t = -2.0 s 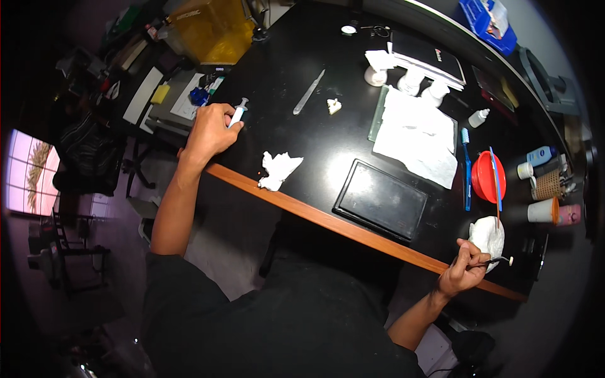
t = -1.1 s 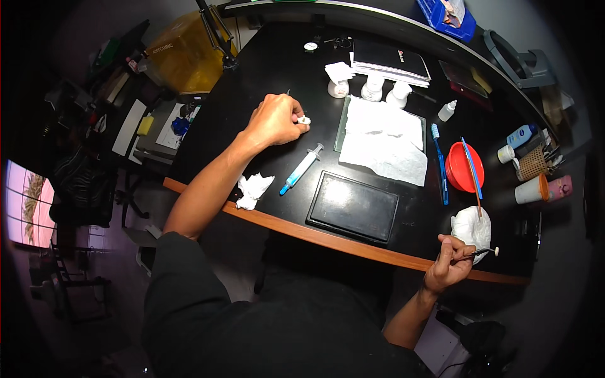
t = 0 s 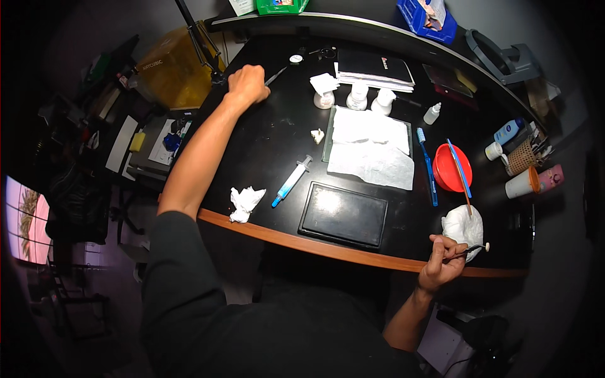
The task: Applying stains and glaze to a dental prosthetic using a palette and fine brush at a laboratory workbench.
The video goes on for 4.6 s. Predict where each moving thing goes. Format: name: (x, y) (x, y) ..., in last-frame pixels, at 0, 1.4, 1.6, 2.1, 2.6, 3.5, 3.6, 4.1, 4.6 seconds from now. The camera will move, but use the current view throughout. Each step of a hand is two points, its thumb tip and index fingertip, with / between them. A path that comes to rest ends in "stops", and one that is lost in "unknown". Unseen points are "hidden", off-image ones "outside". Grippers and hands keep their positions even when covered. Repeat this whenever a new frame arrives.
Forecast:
small crumpled tissue: (245, 202) (257, 207) (213, 193) (240, 184) (181, 168) (183, 153) (169, 154) (302, 126) (189, 145)
left hand: (261, 91)/(258, 85) (263, 222)/(260, 207) (216, 202)/(212, 200) (232, 195)/(230, 190) (181, 167)/(179, 165) (188, 153)/(185, 152) (171, 153)/(170, 151) (302, 131)/(304, 125) (188, 146)/(187, 143)

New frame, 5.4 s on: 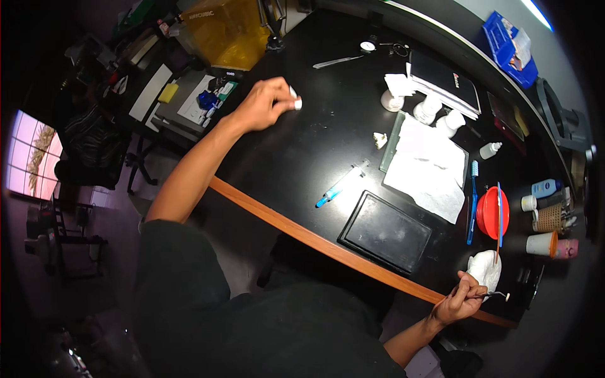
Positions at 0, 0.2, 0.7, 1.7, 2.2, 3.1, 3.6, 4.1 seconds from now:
syringe with blue gel: (343, 184) (343, 184) (343, 184) (343, 184) (343, 184) (345, 179) (332, 136) (332, 136)
small crumpled tissue: (296, 100) (234, 158) (268, 118) (150, 236) hidden hidden hidden hidden
metal tweezers holding a dental crown: (485, 296) (486, 298) (491, 293) (511, 271) (499, 289) (483, 289) (483, 292) (484, 295)
left hand: (291, 104)/(295, 100) (230, 157)/(237, 154) (261, 121)/(264, 115) (147, 236)/(151, 233) (206, 234)/(207, 237) (333, 192)/(329, 178) (362, 230)/(378, 188) (362, 252)/(391, 218)
right hand: (468, 277)/(467, 291) (470, 277)/(467, 291) (470, 275)/(466, 289) (489, 261)/(485, 260) (483, 274)/(478, 277) (460, 274)/(462, 288) (460, 276)/(464, 291) (461, 277)/(465, 292)

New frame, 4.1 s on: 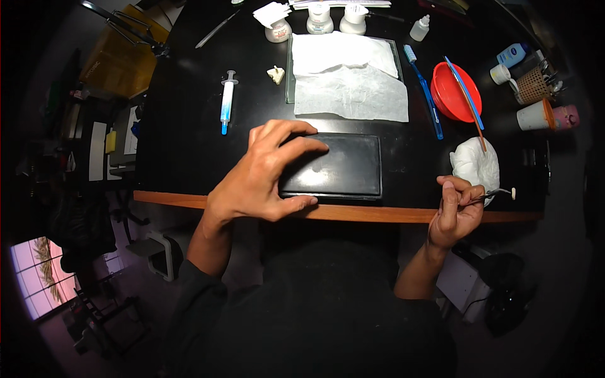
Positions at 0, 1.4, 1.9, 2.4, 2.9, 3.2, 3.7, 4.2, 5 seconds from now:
metal tweezers holding a dental crown: (487, 196) (485, 193) (465, 179) (457, 166) (372, 161) (342, 159) (346, 157) (346, 155) (349, 173)
black palette lid: (330, 166) (263, 142) (256, 154) (310, 166) (322, 167) stops
left hand: (307, 199)/(320, 148) (234, 189)/(240, 128) (245, 199)/(229, 146) (287, 204)/(291, 153) (308, 203)/(305, 150) (283, 180)/(277, 151) (284, 178)/(281, 156) (284, 175)/(281, 154) (261, 184)/(258, 170)
right hand: (448, 182)/(461, 199) (445, 182)/(460, 197) (443, 180)/(442, 188) (453, 179)/(438, 176) (382, 180)/(380, 161) (361, 178)/(355, 158) (361, 177)/(355, 155) (363, 174)/(360, 153) (454, 192)/(468, 170)

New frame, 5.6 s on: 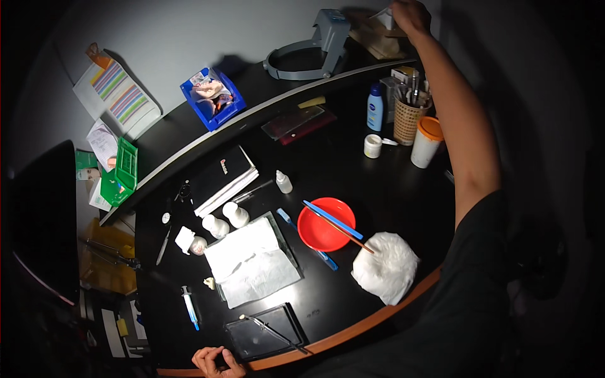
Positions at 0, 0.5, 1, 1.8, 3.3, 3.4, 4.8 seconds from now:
white paper napkin: (385, 18) hidden hidden outside outside outside outside
red bowl with brushes: (326, 224) (326, 224) (326, 224) (326, 224) (320, 173) (320, 172) (314, 176)
large white tissue wad: (385, 267) (385, 267) (385, 267) (385, 267) (385, 267) (385, 267) (383, 243)
left hand: (223, 346)/(219, 346) (223, 345)/(220, 346) (221, 351)/(218, 350) outside (245, 371)/(236, 366) (244, 371)/(236, 366) outside/(235, 371)

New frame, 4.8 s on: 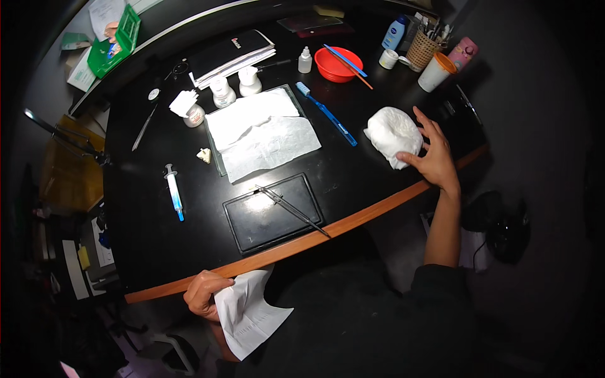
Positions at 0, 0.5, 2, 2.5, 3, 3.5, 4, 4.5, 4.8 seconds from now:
white paper napkin: (248, 314) (251, 310) (253, 328) (267, 278) (256, 274) (255, 299) (244, 327) (236, 331) (237, 324)
large white tissue wad: (393, 136) (377, 112) stops
left hand: (246, 286)/(229, 279) (248, 282)/(232, 278) (222, 334)/(224, 323) (246, 294)/(251, 281) (247, 294)/(246, 288) (249, 319)/(250, 314) (233, 338)/(230, 330) (232, 341)/(221, 337) (204, 332)/(195, 309)
right hand: (397, 158)/(414, 109) (366, 137)/(372, 126) (274, 318)/(269, 312) (282, 261)/(277, 257) (282, 248)/(276, 247) (280, 265)/(271, 253) (262, 287)/(253, 283) (246, 320)/(234, 306) (246, 315)/(245, 312)

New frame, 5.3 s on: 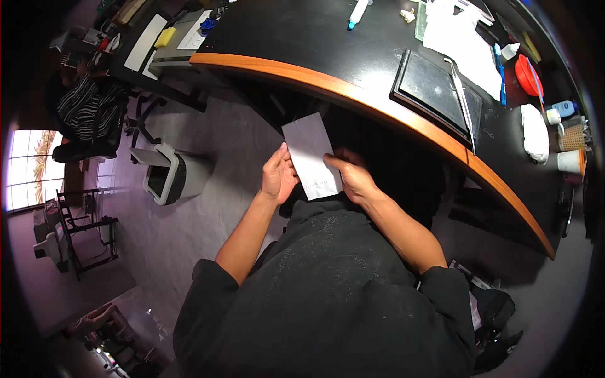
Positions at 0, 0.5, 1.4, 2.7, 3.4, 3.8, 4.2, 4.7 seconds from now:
metal tweezers holding a dental crown: (462, 101) (462, 101) (462, 101) (462, 101) (462, 101) (462, 101) (465, 100) (512, 149)
black palette lid: (438, 96) (438, 96) (438, 96) (438, 96) (441, 102) (440, 103) (437, 100) (447, 104)
white paper napkin: (312, 157) (307, 155) (312, 173) (495, 148) (495, 140) (503, 141) stops
left hand: (282, 142)/(305, 147) (304, 163)/(289, 140) (302, 154)/(306, 158) (401, 116)/(418, 74) (403, 112)/(423, 70) (404, 114)/(421, 71) (406, 115)/(419, 68) (415, 112)/(451, 81)
right hand: (324, 156)/(324, 157) (324, 159)/(328, 144) (328, 159)/(330, 159) (493, 156)/(498, 150) (481, 146)/(515, 110) (467, 125)/(475, 118) (460, 105)/(468, 111) (514, 143)/(500, 141)

